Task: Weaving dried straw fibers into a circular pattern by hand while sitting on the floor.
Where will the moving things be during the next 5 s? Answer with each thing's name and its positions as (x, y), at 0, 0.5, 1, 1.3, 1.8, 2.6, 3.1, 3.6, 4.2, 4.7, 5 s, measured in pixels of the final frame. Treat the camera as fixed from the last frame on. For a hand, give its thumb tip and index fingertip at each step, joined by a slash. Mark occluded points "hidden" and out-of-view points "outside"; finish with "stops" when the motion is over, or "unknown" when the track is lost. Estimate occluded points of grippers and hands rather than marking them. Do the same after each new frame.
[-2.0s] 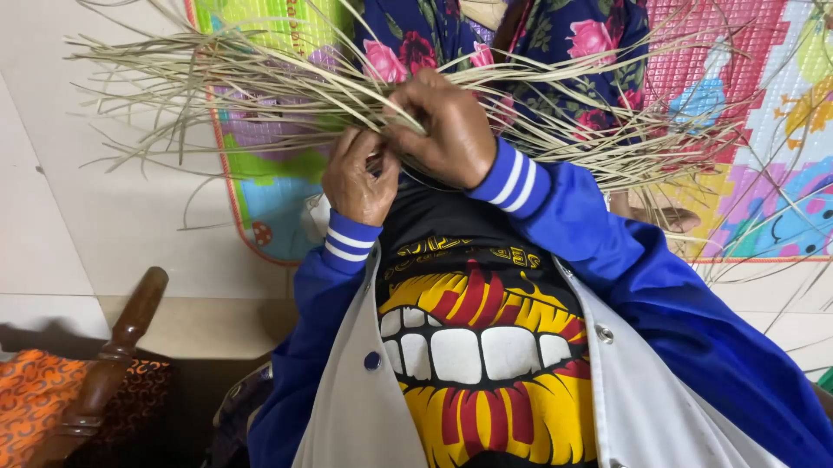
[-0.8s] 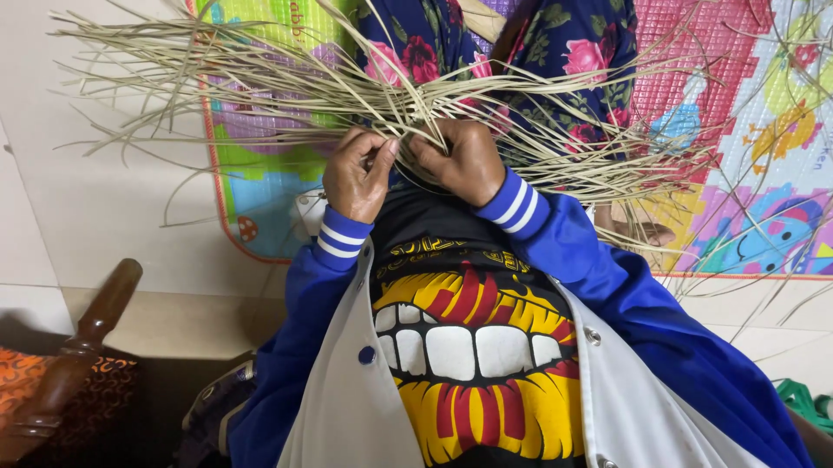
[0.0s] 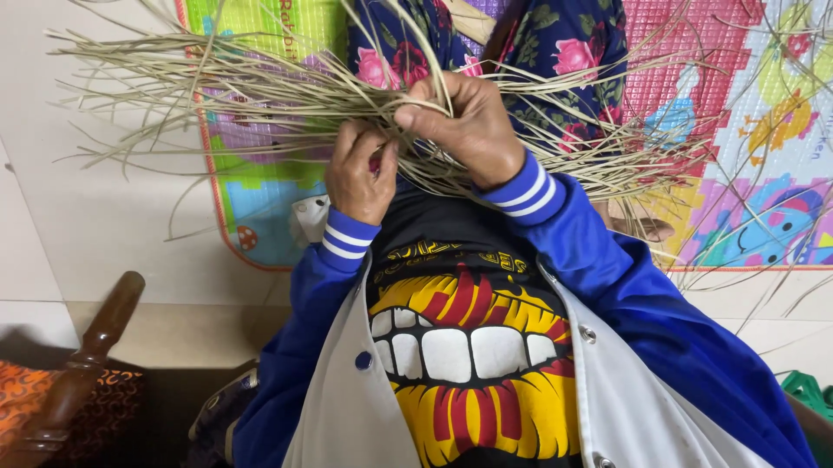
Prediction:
round straw weaving with long loose ends: (401, 125) (406, 124) (410, 123) (415, 119) (402, 122) (399, 126) (403, 123) (401, 124) (406, 128) (419, 142) (414, 137)
left hand: (394, 143)/(384, 144) (391, 135)/(389, 146) (398, 142)/(390, 146) (404, 143)/(389, 155) (389, 140)/(380, 132) (390, 143)/(384, 153) (405, 152)/(399, 153) (401, 150)/(394, 150) (386, 136)/(385, 141) (393, 143)/(388, 147) (393, 142)/(384, 152)
right hand: (402, 120)/(404, 111) (399, 164)/(411, 160) (412, 169)/(415, 166) (408, 139)/(409, 144) (404, 143)/(403, 109) (413, 149)/(429, 151) (400, 135)/(404, 139) (394, 110)/(396, 98) (420, 167)/(430, 169) (597, 177)/(583, 158) outside

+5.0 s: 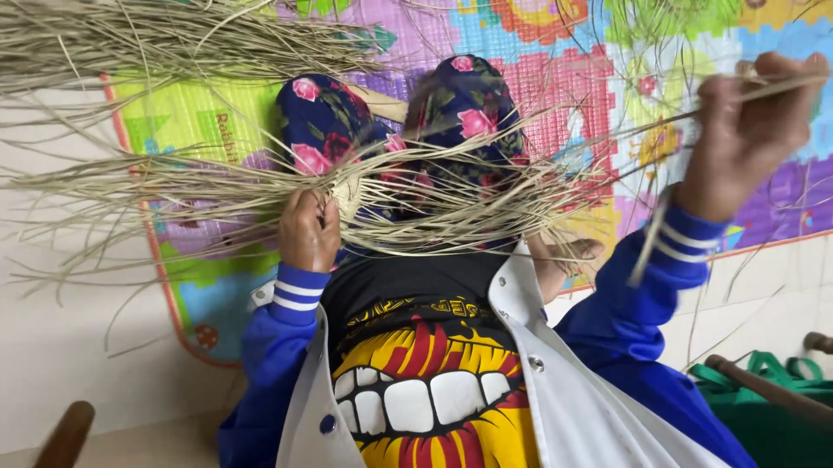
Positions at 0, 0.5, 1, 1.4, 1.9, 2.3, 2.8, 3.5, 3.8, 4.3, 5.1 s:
round straw weaving with long loose ends: (345, 192) (336, 178) (327, 192) (327, 188) (335, 185) (335, 183) (328, 186) (333, 192) (329, 191) (330, 190) (336, 192)
left hand: (332, 201)/(324, 211) (326, 187)/(314, 198) (62, 179)/(30, 177) (304, 225)/(281, 207) (321, 190)/(324, 201) (322, 185)/(318, 184) (330, 195)/(325, 201) (339, 193)/(335, 190) (333, 194)/(339, 204) (287, 215)/(278, 203) (312, 201)/(314, 213)
right hand: (709, 64)/(762, 55) (335, 244)/(349, 195) (350, 224)/(351, 218) (342, 213)/(353, 221) (345, 213)/(356, 221) (343, 234)/(360, 221) (332, 200)/(315, 186) (229, 421)/(226, 411) (299, 208)/(294, 197) (337, 182)/(327, 177) (345, 206)/(342, 197)

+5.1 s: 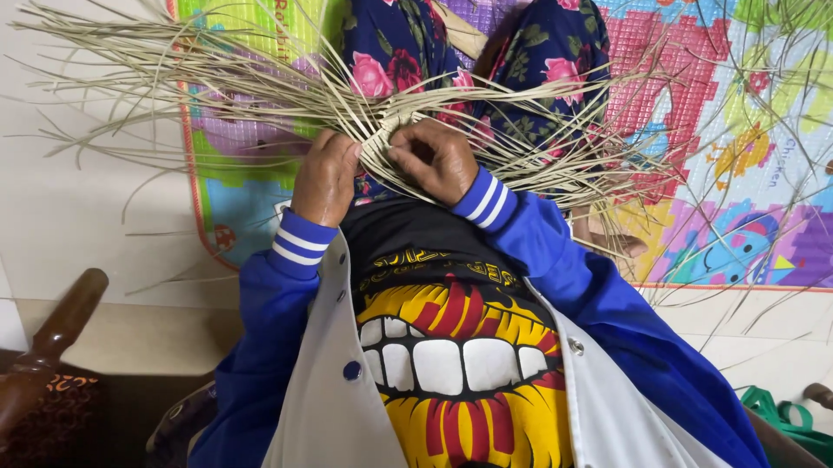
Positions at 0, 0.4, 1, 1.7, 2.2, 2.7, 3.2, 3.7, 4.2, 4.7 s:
left hand: (357, 142)/(355, 155) (358, 140)/(354, 154) (368, 156)/(368, 159) (370, 154)/(372, 143) (370, 154)/(367, 146) (373, 157)/(372, 150) (384, 153)/(366, 160) (370, 152)/(368, 148) (379, 149)/(376, 149) (380, 151)/(375, 154)
right hand: (391, 154)/(390, 143) (395, 155)/(403, 146) (373, 160)/(385, 155) (372, 165)/(381, 163) (394, 169)/(397, 163) (387, 168)/(389, 166) (379, 143)/(379, 141) (377, 160)/(382, 156) (394, 145)/(400, 143) (388, 165)/(391, 162)

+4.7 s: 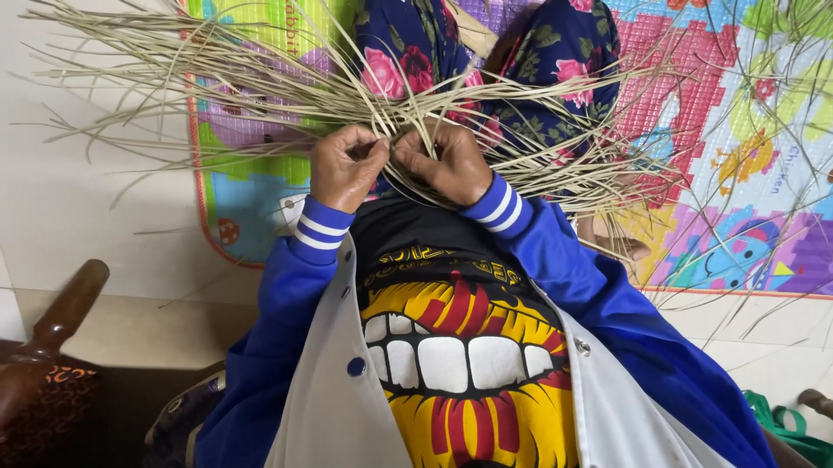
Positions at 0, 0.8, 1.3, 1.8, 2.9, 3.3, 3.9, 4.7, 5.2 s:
left hand: (385, 145)/(381, 148) (381, 132)/(383, 137) (390, 139)/(384, 152) (396, 135)/(383, 147) (380, 137)/(377, 155) (392, 128)/(386, 132) (387, 125)/(377, 120) (381, 126)/(371, 122) (380, 125)/(374, 123)
right hand: (394, 158)/(396, 156) (390, 149)/(400, 141) (409, 166)/(417, 160) (403, 140)/(406, 141) (398, 155)/(411, 148) (405, 154)/(407, 149) (402, 86)/(408, 83) (382, 96)/(396, 93) (415, 148)/(413, 132)

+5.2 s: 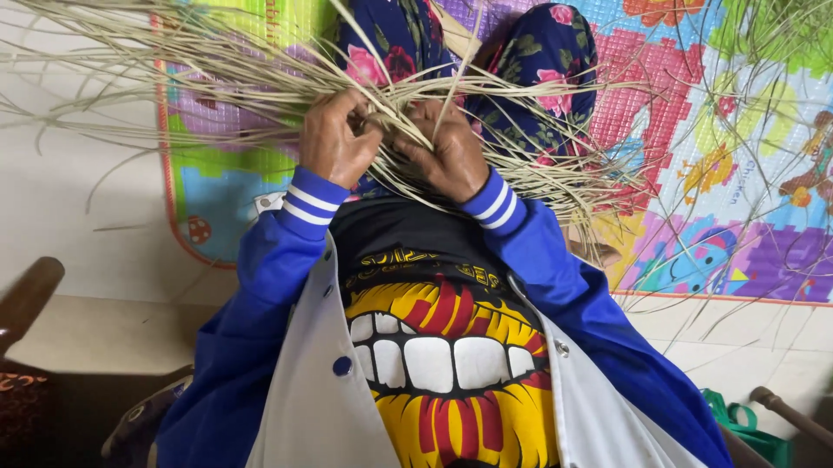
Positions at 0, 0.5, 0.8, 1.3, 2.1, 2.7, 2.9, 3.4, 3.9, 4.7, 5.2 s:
round straw weaving with long loose ends: (388, 117) (398, 133) (415, 132) (423, 155) (394, 156) (400, 162) (393, 164) (379, 154) (401, 166) stops
left hand: (368, 123)/(362, 120) (386, 141)/(386, 138) (406, 141)/(401, 137) (422, 146)/(409, 149) (395, 123)/(391, 121) (290, 50)/(275, 44) (416, 105)/(433, 70) (135, 148)/(140, 149) (255, 58)/(263, 61) (447, 73)/(446, 34) (450, 74)/(453, 35)
right hand: (403, 147)/(401, 131) (432, 173)/(433, 164) (735, 227)/(779, 202) outside (407, 193)/(417, 182) (431, 198)/(438, 190) (422, 199)/(431, 193) (420, 190)/(419, 181) (509, 78)/(510, 73) (470, 35)/(467, 38) (471, 9)/outside

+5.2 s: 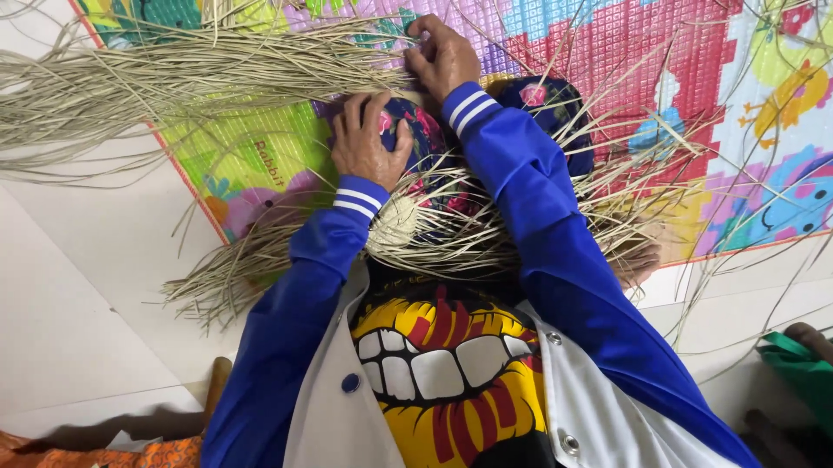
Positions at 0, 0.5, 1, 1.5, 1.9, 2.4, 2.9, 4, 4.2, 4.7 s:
single dried straw strand: hidden (375, 40) (399, 54) (535, 102) (444, 142) (412, 168) (407, 208) (339, 181) (372, 187) (455, 169)
left hand: (401, 126)/(388, 94) (401, 122)/(386, 92) (393, 116)/(375, 89) (385, 132)/(386, 125) (416, 149)/(418, 141) (407, 180)/(403, 174) (344, 302)/(346, 316) (341, 224)/(357, 215) (358, 237)/(373, 224) (403, 277)/(413, 268)
right hand: (409, 52)/(412, 33) (404, 49)/(406, 44) (457, 46)/(462, 42) (807, 146)/(813, 142) (496, 128)/(495, 105) (411, 173)/(422, 167) (485, 125)/(484, 125) (336, 206)/(333, 196) (381, 168)/(380, 169) (503, 58)/(504, 54)

